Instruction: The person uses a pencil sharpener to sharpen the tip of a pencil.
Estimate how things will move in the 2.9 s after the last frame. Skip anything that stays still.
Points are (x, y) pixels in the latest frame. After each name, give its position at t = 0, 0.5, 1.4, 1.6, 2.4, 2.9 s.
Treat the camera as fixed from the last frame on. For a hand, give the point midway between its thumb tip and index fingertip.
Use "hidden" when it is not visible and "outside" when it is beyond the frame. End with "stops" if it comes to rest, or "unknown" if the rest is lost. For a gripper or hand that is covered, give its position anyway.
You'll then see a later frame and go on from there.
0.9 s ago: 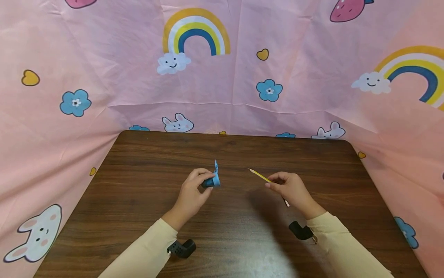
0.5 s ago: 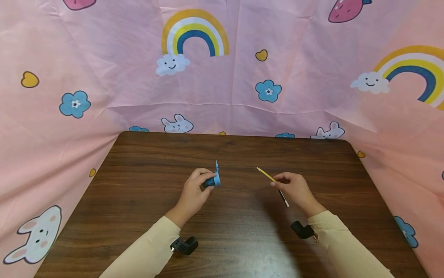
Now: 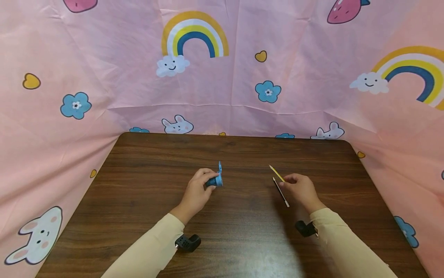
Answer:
yellow pencil: (280, 177) (287, 181) (290, 186) stops
right hand: (275, 183) (281, 187) (284, 192) stops

